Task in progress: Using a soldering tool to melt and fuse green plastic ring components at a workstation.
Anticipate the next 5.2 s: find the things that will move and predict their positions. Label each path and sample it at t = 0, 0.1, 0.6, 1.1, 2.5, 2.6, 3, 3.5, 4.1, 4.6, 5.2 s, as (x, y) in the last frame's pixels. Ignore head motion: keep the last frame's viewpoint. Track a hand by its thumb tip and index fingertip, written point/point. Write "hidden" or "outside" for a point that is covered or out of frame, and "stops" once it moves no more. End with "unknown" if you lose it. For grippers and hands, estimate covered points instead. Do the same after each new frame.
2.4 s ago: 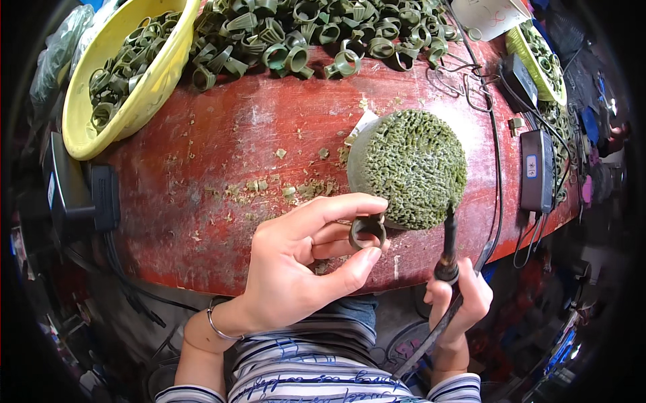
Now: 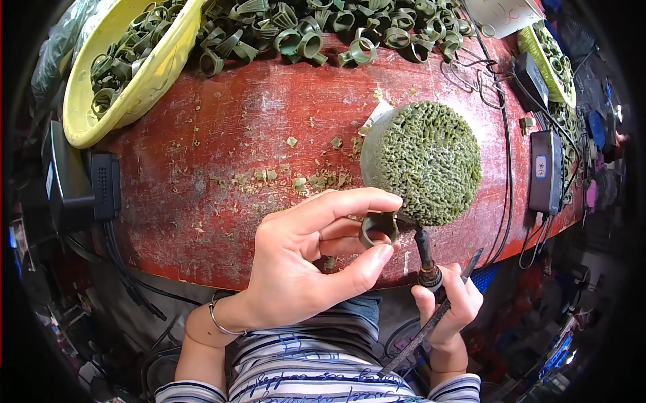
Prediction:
black soldering iron: (429, 270) (434, 270) (448, 251) (433, 270) (437, 271) (445, 262) (448, 245) (447, 243) (453, 253) (428, 272) (425, 276)
flat metal scraping blade: (434, 320) (437, 321) (441, 318) (436, 322) (440, 320) (441, 318) (446, 308) (447, 306) (444, 317) (436, 320) (433, 320)
left hand: (380, 253)/(390, 198) (377, 253)/(385, 198) (373, 252)/(382, 198) (373, 253)/(382, 199) (369, 252)/(379, 196) (369, 251)/(378, 196) (368, 249)/(376, 195) (367, 252)/(376, 197) (381, 259)/(363, 176) (379, 258)/(364, 195) (373, 262)/(362, 209)
right hand: (403, 286)/(431, 267) (408, 285)/(433, 266) (426, 270)/(447, 259) (408, 285)/(434, 267) (407, 288)/(433, 268) (418, 279)/(439, 265) (427, 264)/(448, 254) (427, 263)/(447, 254) (428, 271)/(446, 259) (403, 290)/(427, 268) (396, 293)/(425, 271)

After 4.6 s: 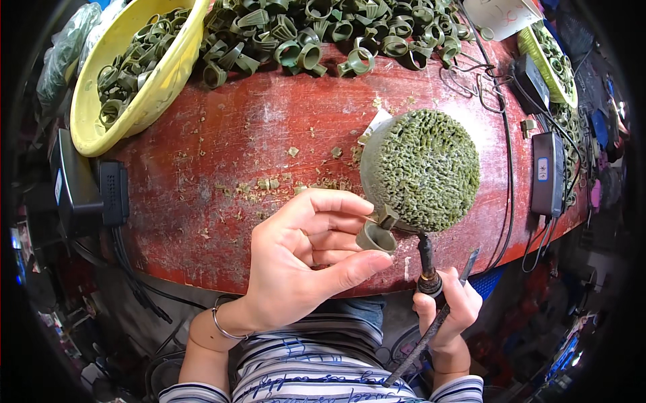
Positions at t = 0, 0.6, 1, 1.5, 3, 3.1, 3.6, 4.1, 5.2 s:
black soldering iron: (429, 277) (426, 281) (421, 281) (421, 280) (421, 281) (420, 281) (415, 282) (415, 282) (440, 252)
flat metal scraping blade: (436, 324) (433, 325) (432, 324) (431, 323) (428, 324) (428, 323) (425, 324) (425, 324) (442, 313)
left hand: (378, 264)/(363, 203) (373, 268)/(361, 217) (377, 274)/(359, 227) (378, 275)/(358, 226) (357, 255)/(355, 237) (358, 254)/(358, 239) (359, 254)/(358, 241) unknown
right hand: (404, 294)/(428, 273) (397, 298)/(425, 276) (394, 298)/(424, 276) (395, 298)/(425, 276) (391, 299)/(422, 275) (390, 299)/(421, 275) (388, 299)/(419, 275) (387, 300)/(419, 276) (419, 275)/(441, 264)

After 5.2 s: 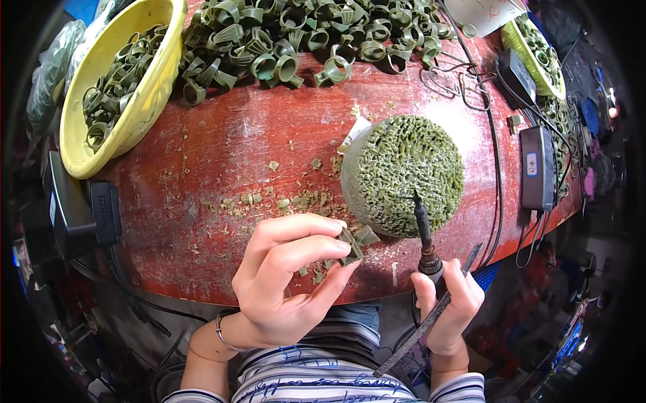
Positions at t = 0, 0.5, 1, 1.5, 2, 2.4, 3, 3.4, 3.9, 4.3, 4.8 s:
black soldering iron: (428, 254) (434, 276) (405, 284) (403, 284) (404, 285) (404, 285) (430, 279) (428, 256) (433, 269) (407, 286) (404, 285)
flat metal scraping blade: (434, 314) (434, 327) (416, 326) (415, 326) (415, 326) (415, 327) (427, 326) (432, 315) (430, 326) (415, 326) (414, 327)
right hand: (409, 278)/(430, 266) (405, 294)/(425, 276) (375, 304)/(407, 279) (375, 303)/(407, 280) (374, 305)/(406, 279) (376, 304)/(407, 280) (398, 296)/(422, 276) (408, 280)/(428, 267) (406, 286)/(427, 272) (376, 304)/(407, 281) (374, 303)/(405, 279)

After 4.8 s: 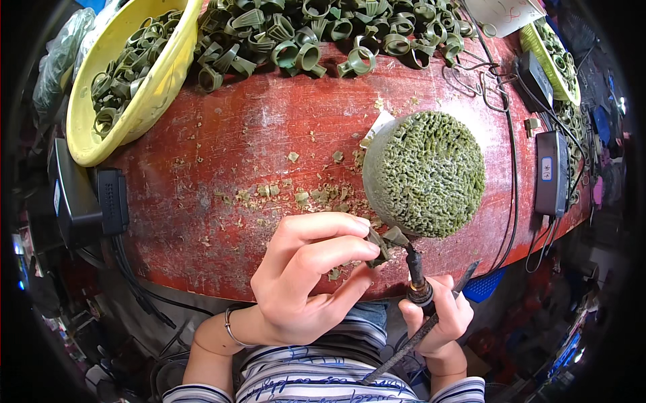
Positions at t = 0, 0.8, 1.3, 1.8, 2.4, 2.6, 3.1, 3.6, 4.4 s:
black soldering iron: (419, 285) (418, 286) (503, 234) (514, 120) (514, 126) stops
flat metal scraping blade: (426, 327) (425, 327) (471, 312) (497, 175) (422, 120) (400, 104) (424, 277) (431, 343) (433, 292)
green plastic ring: (381, 247) (377, 245) (374, 243) (344, 255) (295, 216) (284, 217) (289, 235) (301, 245) (271, 216)
green plastic ring: (360, 61) (360, 61) (360, 61) (360, 61) (360, 61) (360, 65) (366, 205) (357, 217) (345, 232)
left hand: (363, 265)/(362, 251) (364, 264)/(358, 248) (364, 261)/(355, 244) (355, 280)/(312, 242) (270, 235)/(298, 221) (250, 227)/(288, 219) (239, 212)/(283, 247) (254, 225)/(310, 243) (238, 223)/(279, 224)
right hand: (387, 302)/(420, 279) (386, 304)/(418, 281) (482, 247)/(485, 247) (507, 133)/(509, 141) (396, 68)/(410, 69) (372, 67)/(381, 71) (375, 224)/(391, 217) (408, 354)/(406, 258) (394, 269)/(407, 241)

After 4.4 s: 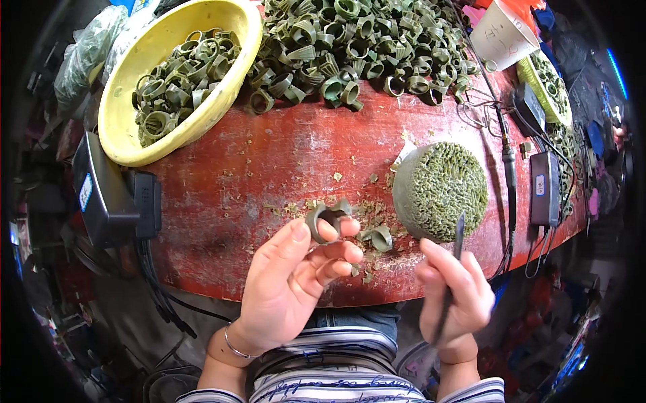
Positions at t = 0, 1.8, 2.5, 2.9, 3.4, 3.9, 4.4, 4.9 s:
flat metal scraping blade: (451, 282) (482, 297) (493, 304) (479, 339) (470, 315) (448, 298) (466, 249) (453, 289)
green plastic ring: (325, 223) (356, 255) (362, 260) (359, 259) (352, 259) (330, 266) (290, 246) (294, 259)
green plastic ring: (378, 239) (396, 275) (405, 283) (403, 280) (409, 280) (399, 265) (335, 235) (378, 256)
left hand: (295, 229)/(332, 229) (401, 287)/(405, 250) (417, 299)/(417, 257) (414, 299)/(419, 260) (412, 305)/(419, 253) (389, 282)/(394, 239) (320, 256)/(340, 197) (349, 299)/(355, 224)
right hand: (417, 268)/(429, 242) (432, 307)/(433, 283) (442, 298)/(441, 286) (429, 335)/(429, 311) (423, 309)/(428, 289) (406, 280)/(410, 266) (415, 220)/(422, 156) (388, 272)/(398, 238)

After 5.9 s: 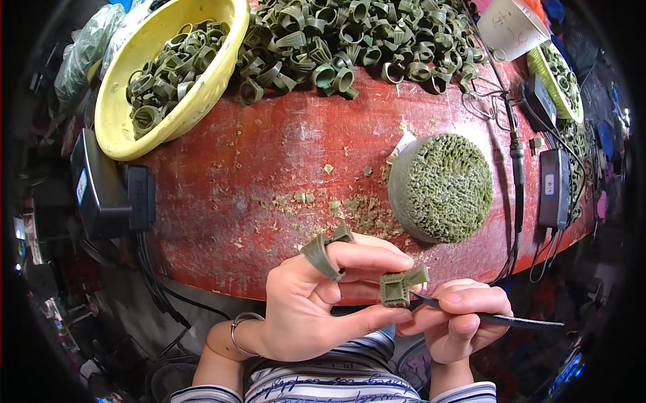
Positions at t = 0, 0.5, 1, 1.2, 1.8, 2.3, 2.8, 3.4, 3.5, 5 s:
flat metal scraping blade: (487, 316) (458, 333) (479, 329) (479, 328) (484, 322) (491, 327) (483, 333) (458, 356) (457, 365) (521, 350)
green plastic ring: (324, 256) (326, 250) (309, 261) (310, 263) (321, 253) (332, 249) (333, 250) (330, 255) (320, 255) (432, 284)
green plastic ring: (398, 288) (397, 281) (393, 282) (394, 282) (399, 287) (404, 289) (402, 293) (396, 301) (386, 303) (468, 310)
left hand: (394, 318)/(404, 259) (399, 318)/(396, 256) (395, 307)/(387, 257) (392, 301)/(385, 261) (401, 314)/(392, 261) (400, 321)/(397, 265) (401, 324)/(395, 269) (392, 332)/(390, 278) (382, 336)/(389, 282) (470, 338)/(465, 300)
right hand: (461, 327)/(444, 294) (426, 339)/(447, 307) (449, 332)/(439, 301) (450, 329)/(438, 297) (455, 317)/(441, 289) (467, 328)/(450, 300) (461, 342)/(448, 305) (433, 365)/(441, 326) (429, 367)/(443, 330) (479, 348)/(497, 328)

